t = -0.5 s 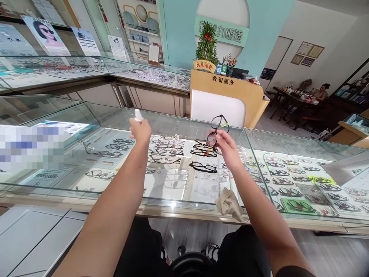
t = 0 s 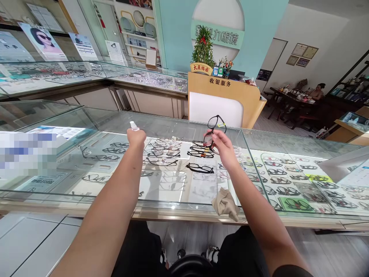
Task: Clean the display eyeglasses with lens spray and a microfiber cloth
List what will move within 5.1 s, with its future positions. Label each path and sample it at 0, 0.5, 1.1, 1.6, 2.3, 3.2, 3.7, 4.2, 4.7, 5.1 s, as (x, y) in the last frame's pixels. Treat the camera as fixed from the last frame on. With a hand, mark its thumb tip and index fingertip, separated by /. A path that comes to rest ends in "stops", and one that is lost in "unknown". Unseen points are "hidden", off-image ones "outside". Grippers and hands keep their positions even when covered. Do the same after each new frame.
black-framed eyeglasses with yellow tag: (212, 132) (232, 122) (229, 123) (228, 123) (227, 124) (204, 139) (202, 140) (202, 142) (200, 144) (203, 142)
beige microfiber cloth: (225, 204) (225, 204) (224, 201) (222, 199) (206, 146) (201, 132) (198, 133) stops
left hand: (143, 126)/(137, 127) (189, 138)/(185, 132) (220, 202)/(211, 190) (218, 193)/(211, 186) (202, 138)/(203, 137) (196, 131)/(193, 134) (200, 134)/(196, 132) (202, 137)/(197, 140) (199, 133)/(197, 143) (198, 135)/(199, 139)
right hand: (212, 134)/(207, 133) (231, 125)/(226, 122) (229, 124)/(224, 123) (228, 126)/(224, 124) (228, 127)/(223, 125) (205, 141)/(200, 145) (202, 144)/(198, 147) (201, 144)/(197, 149) (199, 146)/(193, 152) (203, 142)/(199, 148)

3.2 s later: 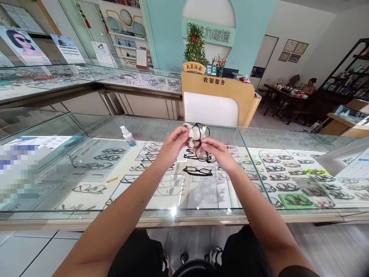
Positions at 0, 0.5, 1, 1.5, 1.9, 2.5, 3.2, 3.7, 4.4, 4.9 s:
black-framed eyeglasses with yellow tag: (199, 142) (198, 143) (197, 145) (196, 147) (199, 145) (194, 146) (196, 145) (197, 145) (193, 149) (198, 145)
beige microfiber cloth: (196, 135) (193, 135) (196, 138) (192, 139) (193, 137) (189, 137) (192, 137) (190, 138) (189, 141) (193, 137)
left hand: (191, 134)/(188, 136) (196, 137)/(191, 134) (198, 140)/(192, 143) (194, 136)/(192, 146) (193, 138)/(194, 142) (192, 136)/(192, 145) (196, 141)/(193, 143) (189, 134)/(192, 144) (189, 133)/(190, 145) (197, 142)/(193, 142)
right hand: (200, 144)/(196, 148) (197, 147)/(194, 150) (197, 147)/(193, 152) (195, 150)/(189, 156) (199, 145)/(195, 151) (194, 150)/(190, 155) (196, 147)/(191, 154) (196, 146)/(192, 153) (194, 149)/(189, 157) (198, 145)/(192, 153)

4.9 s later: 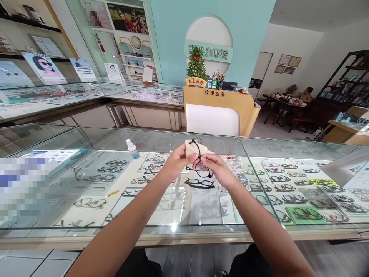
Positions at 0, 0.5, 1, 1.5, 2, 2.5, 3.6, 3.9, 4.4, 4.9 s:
black-framed eyeglasses with yellow tag: (200, 157) (202, 156) (201, 157) (197, 160) (196, 160) (209, 148) (205, 150) (205, 150) (207, 149) (199, 148)
beige microfiber cloth: (195, 149) (195, 149) (194, 150) (193, 153) (193, 153) (196, 154) (202, 160) (201, 160) (203, 159) (194, 160)
left hand: (199, 154)/(195, 154) (197, 153)/(196, 154) (195, 148)/(195, 156) (193, 147)/(193, 157) (195, 149)/(193, 157) (193, 145)/(198, 153) (210, 164)/(207, 161) (206, 158)/(206, 154) (206, 158)/(206, 159) (194, 148)/(199, 153)
right hand: (200, 158)/(195, 166) (201, 157)/(197, 166) (201, 158)/(196, 166) (198, 163)/(193, 170) (196, 163)/(191, 170) (213, 149)/(207, 152) (207, 152)/(200, 154) (206, 151)/(200, 157) (208, 150)/(202, 152) (199, 159)/(193, 149)

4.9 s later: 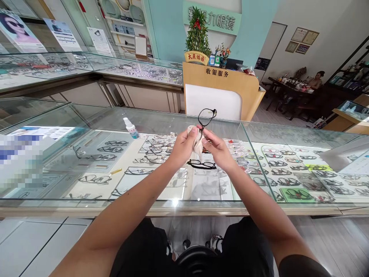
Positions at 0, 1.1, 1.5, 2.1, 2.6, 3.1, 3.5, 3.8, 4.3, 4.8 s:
black-framed eyeglasses with yellow tag: (202, 129) (210, 131) (210, 132) (219, 129) (223, 130) (252, 119) (241, 120) (236, 122) (225, 123) (213, 136)
beige microfiber cloth: (197, 142) (205, 144) (205, 145) (203, 131) (212, 141) (229, 180) (230, 185) (227, 197) (229, 203) (228, 201)
left hand: (197, 128)/(201, 134) (211, 143)/(212, 135) (203, 131)/(209, 136) (201, 127)/(209, 131) (211, 144)/(211, 152) (231, 172)/(224, 178) (231, 176)/(228, 178) (228, 190)/(230, 189) (232, 190)/(230, 186) (207, 140)/(198, 120)
right hand: (202, 140)/(196, 129) (213, 130)/(206, 135) (209, 134)/(206, 135) (215, 131)/(215, 133) (221, 130)/(220, 133) (254, 116)/(251, 123) (242, 120)/(240, 125) (236, 121)/(236, 127) (228, 125)/(226, 128) (217, 135)/(214, 139)

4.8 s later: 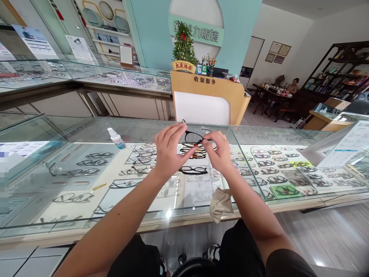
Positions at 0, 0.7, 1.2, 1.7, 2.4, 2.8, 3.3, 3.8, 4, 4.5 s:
black-framed eyeglasses with yellow tag: (201, 141) (199, 103) (202, 77) (202, 83) (203, 82) (202, 81) (202, 84) (200, 82) (200, 80) (201, 84)
left hand: (196, 146)/(186, 127) (190, 113)/(170, 88) (192, 93)/(171, 63) (193, 97)/(173, 71) (193, 92)/(177, 73) (191, 90)/(172, 78) (193, 95)/(169, 79) (195, 94)/(169, 73) (193, 93)/(167, 70) (195, 97)/(168, 70)
right hand: (205, 140)/(203, 144) (211, 120)/(224, 98) (217, 97)/(230, 79) (215, 99)/(226, 85) (218, 96)/(229, 87) (218, 95)/(229, 85) (218, 96)/(224, 84) (214, 97)/(222, 81) (215, 97)/(223, 74) (212, 99)/(222, 77)

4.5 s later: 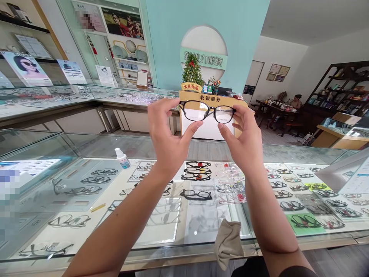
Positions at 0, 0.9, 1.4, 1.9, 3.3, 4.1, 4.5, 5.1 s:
black-framed eyeglasses with yellow tag: (209, 112) (204, 112) (203, 112) (204, 112) (201, 112) (200, 111) (202, 113) (204, 114)
left hand: (203, 124)/(179, 101) (202, 123)/(178, 104) (200, 121)/(175, 104) (202, 122)/(175, 103) (200, 126)/(170, 102) (199, 126)/(171, 101) (200, 127)/(173, 105) (202, 127)/(178, 106)
right hand: (220, 125)/(229, 105) (216, 124)/(227, 101) (213, 125)/(227, 102) (213, 125)/(223, 106) (216, 123)/(217, 106) (232, 114)/(226, 103) (232, 114)/(223, 104) (233, 113)/(220, 104)

